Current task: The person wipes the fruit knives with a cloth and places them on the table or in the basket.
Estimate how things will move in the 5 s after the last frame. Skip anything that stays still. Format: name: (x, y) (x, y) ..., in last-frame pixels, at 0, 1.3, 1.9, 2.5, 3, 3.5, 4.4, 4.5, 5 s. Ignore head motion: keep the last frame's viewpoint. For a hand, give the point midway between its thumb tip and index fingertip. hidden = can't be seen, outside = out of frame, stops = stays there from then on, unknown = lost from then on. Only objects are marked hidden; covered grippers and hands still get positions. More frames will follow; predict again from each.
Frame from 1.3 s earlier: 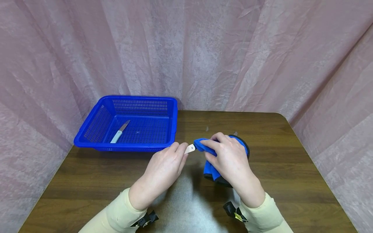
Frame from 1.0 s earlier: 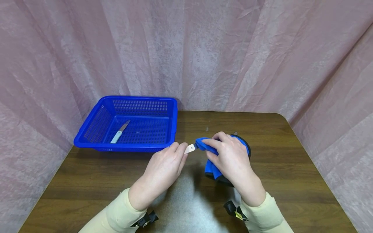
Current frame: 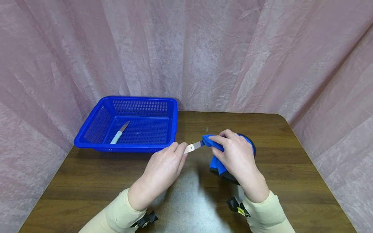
right hand: (209, 142) (217, 138) (206, 144) (201, 147) (201, 147) (203, 146) (208, 142) (209, 141) (212, 139)

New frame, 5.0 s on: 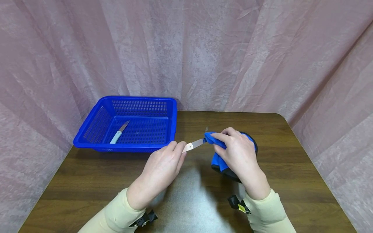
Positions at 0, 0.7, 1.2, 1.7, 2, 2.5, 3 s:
pale pink-handled fruit knife: (190, 146) (190, 146) (188, 143) (178, 137) (169, 129) (155, 122) hidden
blue and black cloth: (227, 156) (230, 155) (231, 155) (227, 154) (224, 153) (215, 151) hidden
left hand: (183, 149) (183, 149) (178, 148) (169, 140) (160, 133) (147, 127) unknown
right hand: (211, 139) (216, 138) (217, 136) (213, 135) (208, 135) (198, 135) unknown

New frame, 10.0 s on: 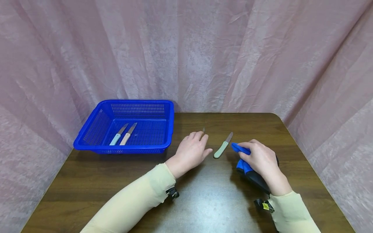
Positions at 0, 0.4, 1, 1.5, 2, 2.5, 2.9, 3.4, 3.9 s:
green-handled fruit knife: (224, 145) (224, 145) (224, 145) (224, 145) (226, 142) (227, 142) (226, 142) (224, 143) (212, 150)
blue and black cloth: (251, 167) (253, 167) (257, 165) (259, 164) (259, 165) (259, 166) (259, 165) (257, 165) (250, 165)
left hand: (207, 142) (211, 145) (216, 147) (220, 147) (222, 148) (221, 147) (218, 145) (215, 144) (203, 149)
right hand: (236, 149) (238, 148) (243, 146) (245, 146) (246, 146) (245, 147) (244, 147) (243, 146) (236, 146)

